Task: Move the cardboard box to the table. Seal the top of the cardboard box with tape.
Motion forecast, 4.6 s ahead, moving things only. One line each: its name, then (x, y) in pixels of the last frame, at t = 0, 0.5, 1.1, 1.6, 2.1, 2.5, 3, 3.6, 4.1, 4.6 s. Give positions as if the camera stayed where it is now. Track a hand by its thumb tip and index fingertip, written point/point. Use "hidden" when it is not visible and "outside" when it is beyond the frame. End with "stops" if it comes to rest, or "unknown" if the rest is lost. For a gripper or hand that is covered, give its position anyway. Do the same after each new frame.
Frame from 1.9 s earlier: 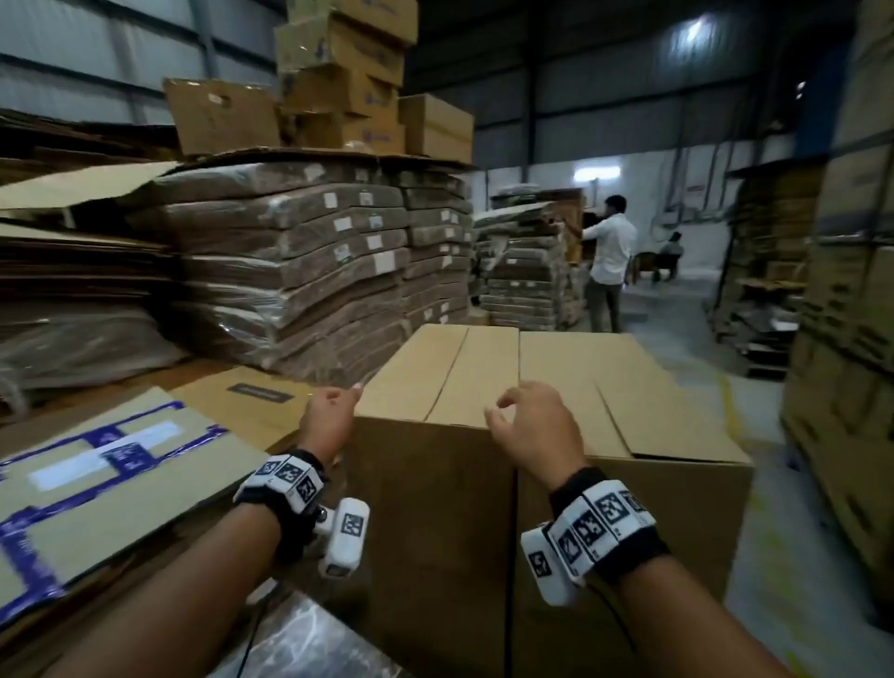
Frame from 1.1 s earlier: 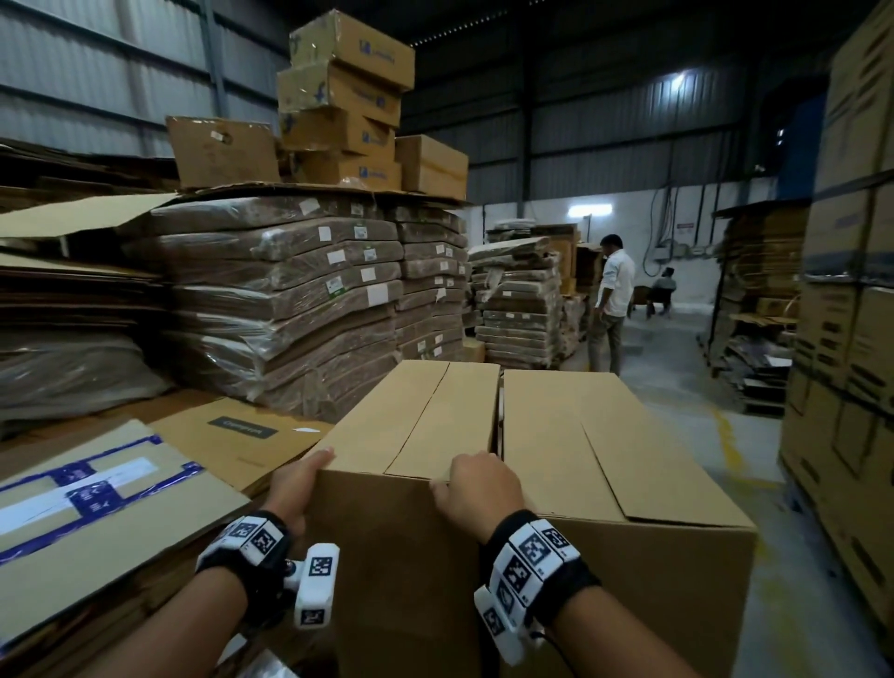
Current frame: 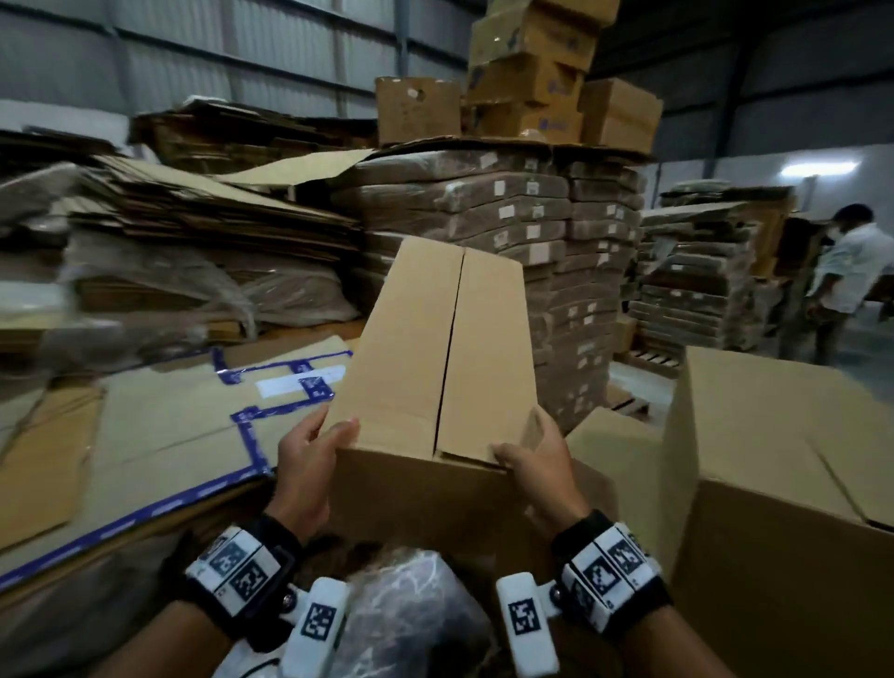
long brown cardboard box: (440, 391) (276, 522) (248, 611) outside outside outside outside outside outside outside
tape dispenser with clear tape roll: hidden hidden outside outside outside outside outside outside outside (327, 661)
left hand: (355, 419)/(354, 404) outside outside outside outside outside outside outside outside/(144, 649) outside
right hand: (495, 447)/(528, 406) (348, 644)/(361, 574) outside outside outside outside outside outside outside outside

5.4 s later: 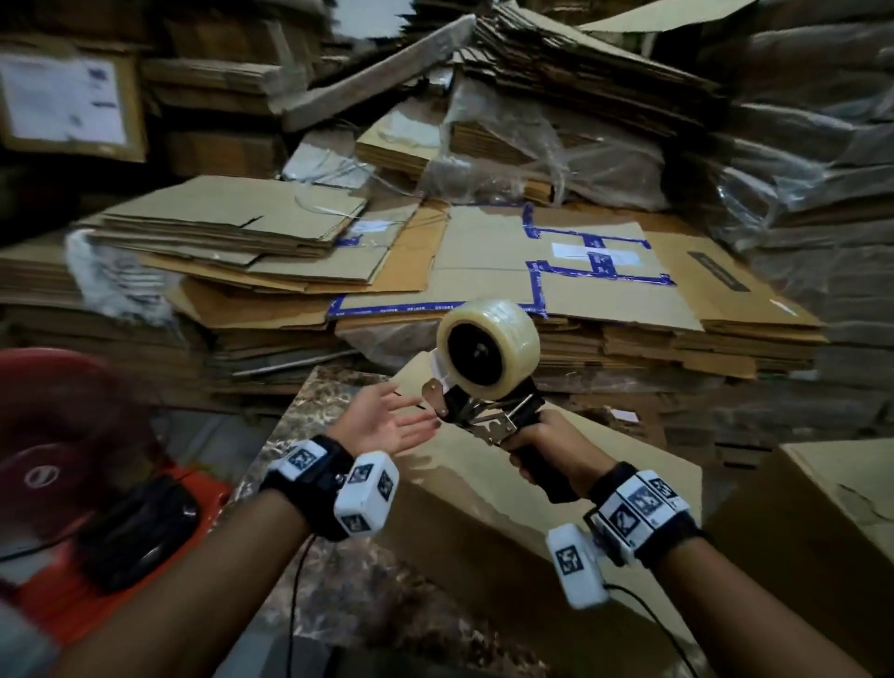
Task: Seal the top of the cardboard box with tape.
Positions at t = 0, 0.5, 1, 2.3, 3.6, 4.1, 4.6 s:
long brown cardboard box: (531, 510) (531, 510) (531, 510) (531, 510) (531, 510) (531, 510) (481, 477)
tape dispenser with clear tape roll: (489, 389) (429, 353) (418, 343) (428, 384) (464, 409) (495, 420) (481, 408)
left hand: (407, 387)/(426, 400) (385, 380)/(399, 362) (369, 355)/(386, 352) (380, 385)/(372, 383) (380, 402)/(386, 369) (417, 424)/(419, 385) (395, 398)/(394, 366)
right hand: (506, 445)/(509, 441) (433, 398)/(434, 397) (408, 379)/(411, 376) (439, 419)/(440, 418) (495, 431)/(497, 435) (536, 447)/(535, 448) (510, 435)/(518, 438)

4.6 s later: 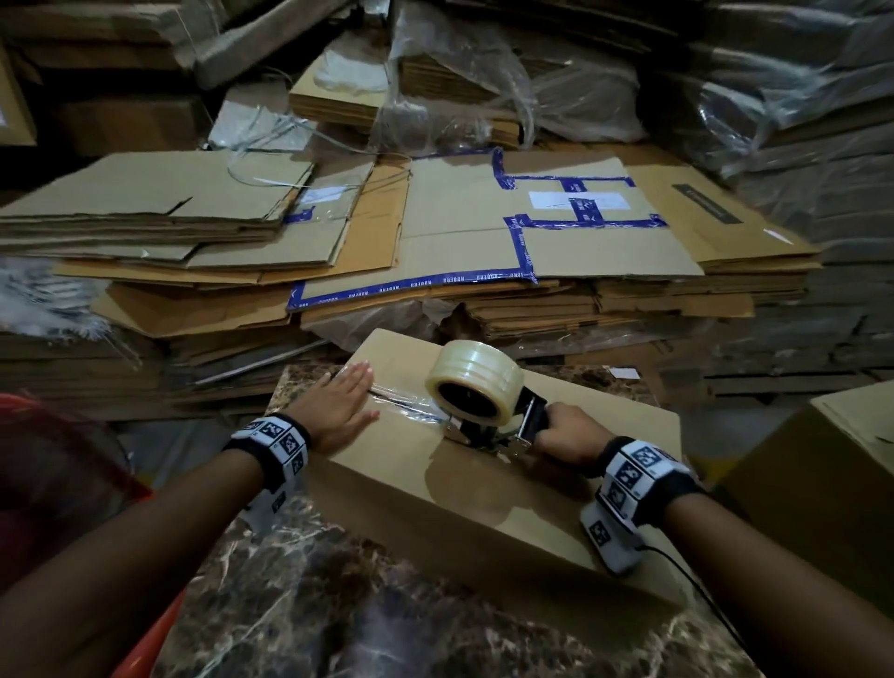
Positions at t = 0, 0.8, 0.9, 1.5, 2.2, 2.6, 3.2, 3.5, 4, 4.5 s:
long brown cardboard box: (489, 475) (491, 467) (493, 468) (458, 459) (475, 461) (483, 461) (483, 461) (483, 461) (477, 460) (447, 449)
tape dispenser with clear tape roll: (483, 408) (620, 442) (618, 441) (577, 423) (692, 461) (717, 496) (693, 525) (676, 542) (656, 533) (674, 531)
left hand: (382, 411)/(374, 369) (430, 435)/(408, 385) (466, 456)/(444, 399) (519, 471)/(486, 413) (657, 525)/(611, 440) (660, 520)/(614, 442) (636, 510)/(613, 439) (636, 513)/(605, 441) (632, 497)/(597, 437) (574, 485)/(551, 430)
right hand: (524, 443)/(532, 443) (699, 493)/(685, 488) (697, 492)/(680, 482) (656, 474)/(651, 481) (748, 534)/(756, 535) (800, 564)/(792, 562) (748, 594)/(754, 599) (685, 603)/(680, 612) (640, 569)/(647, 590) (620, 454)/(613, 460)

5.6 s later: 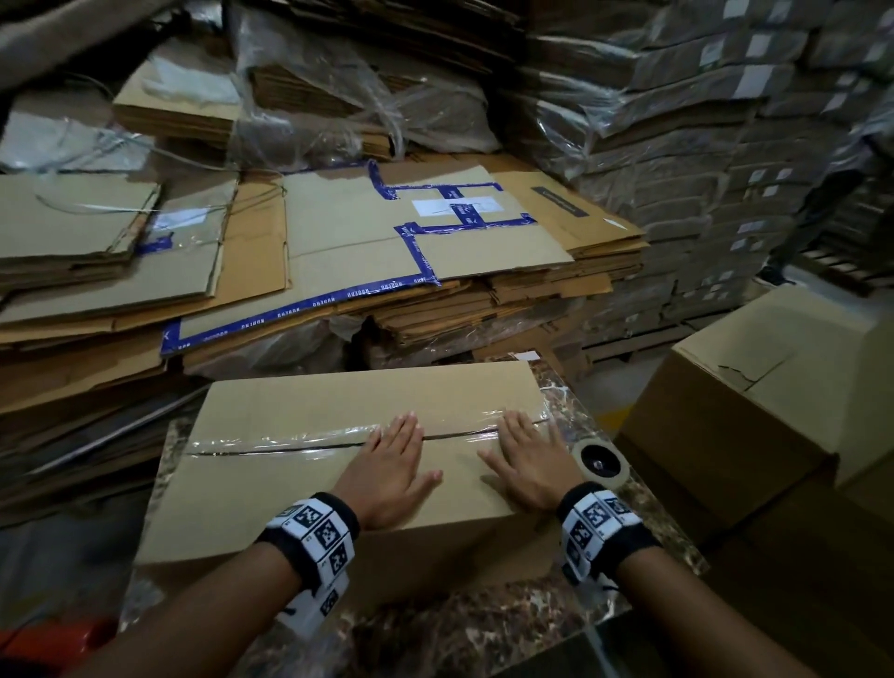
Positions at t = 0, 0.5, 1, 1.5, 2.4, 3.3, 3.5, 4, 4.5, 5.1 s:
long brown cardboard box: (363, 475) (366, 477) (366, 477) (366, 477) (366, 477) (360, 477) (365, 474) (357, 471) (370, 454) (369, 441)
left hand: (442, 470)/(423, 422) (441, 471)/(424, 423) (277, 478)/(264, 428) (267, 473)/(255, 430) (245, 478)/(251, 433) (199, 468)/(187, 435) (198, 466)/(193, 434) (249, 503)/(229, 494) (282, 511)/(278, 480) (325, 555)/(336, 492)
right hand: (485, 450)/(504, 413) (486, 453)/(504, 415) (468, 442)/(504, 408) (308, 471)/(342, 430) (317, 489)/(352, 437) (263, 514)/(280, 470) (279, 514)/(279, 485) (360, 474)/(377, 476) (307, 569)/(351, 505) (352, 554)/(357, 544)

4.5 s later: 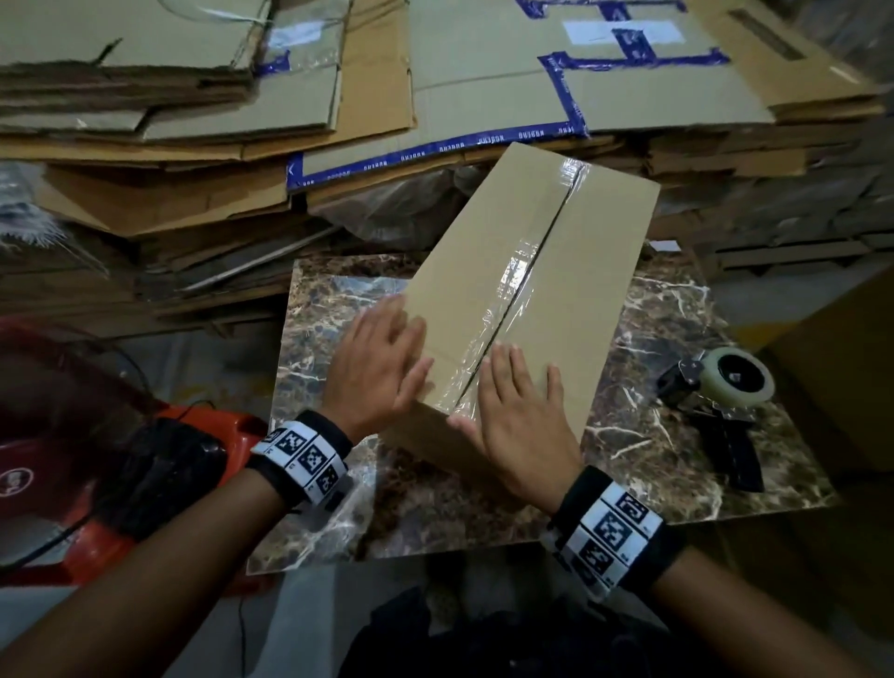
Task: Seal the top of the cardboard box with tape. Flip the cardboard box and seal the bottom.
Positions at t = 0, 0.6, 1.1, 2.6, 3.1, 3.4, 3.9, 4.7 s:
long brown cardboard box: (524, 315) (522, 301) (524, 304) (561, 299) (539, 330) stops
tape dispenser with clear tape roll: (724, 405) (724, 405) (724, 405) (738, 409) (778, 390) (804, 351) (685, 382) (540, 391)
left hand: (427, 355)/(418, 326) (466, 403)/(475, 348) (482, 409)/(475, 355) (676, 449)/(656, 364) (682, 448)/(658, 365) (712, 419)/(671, 372) (615, 387)/(624, 384) (451, 442)/(472, 451)
right hand: (453, 412)/(488, 364) (496, 408)/(499, 400) (549, 378)/(553, 362) (705, 434)/(704, 445) (738, 442)/(735, 441) (783, 438)/(796, 437) (723, 497)/(735, 500) (610, 494)/(601, 484)

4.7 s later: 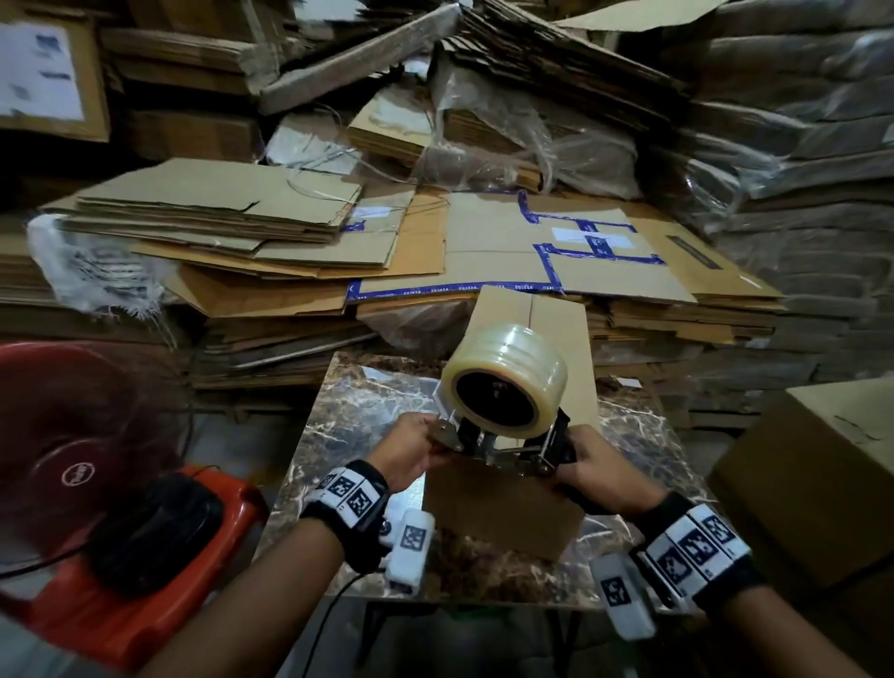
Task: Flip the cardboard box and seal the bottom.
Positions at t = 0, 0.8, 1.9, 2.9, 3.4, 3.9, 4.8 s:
tape dispenser with clear tape roll: (506, 410) (499, 403) (508, 411) (519, 412) (633, 435) (644, 438) (697, 462)
left hand: (445, 444)/(459, 438) (437, 428)/(449, 435) (422, 436)/(417, 445) (447, 412)/(440, 423) (448, 416)/(460, 426) (524, 488)/(522, 432) (563, 490)/(562, 433)
right hand: (544, 474)/(540, 471) (551, 462)/(541, 457) (563, 458)/(557, 454) (561, 456)/(560, 460) (623, 482)/(630, 470) (637, 482)/(643, 479) (680, 504)/(685, 506)

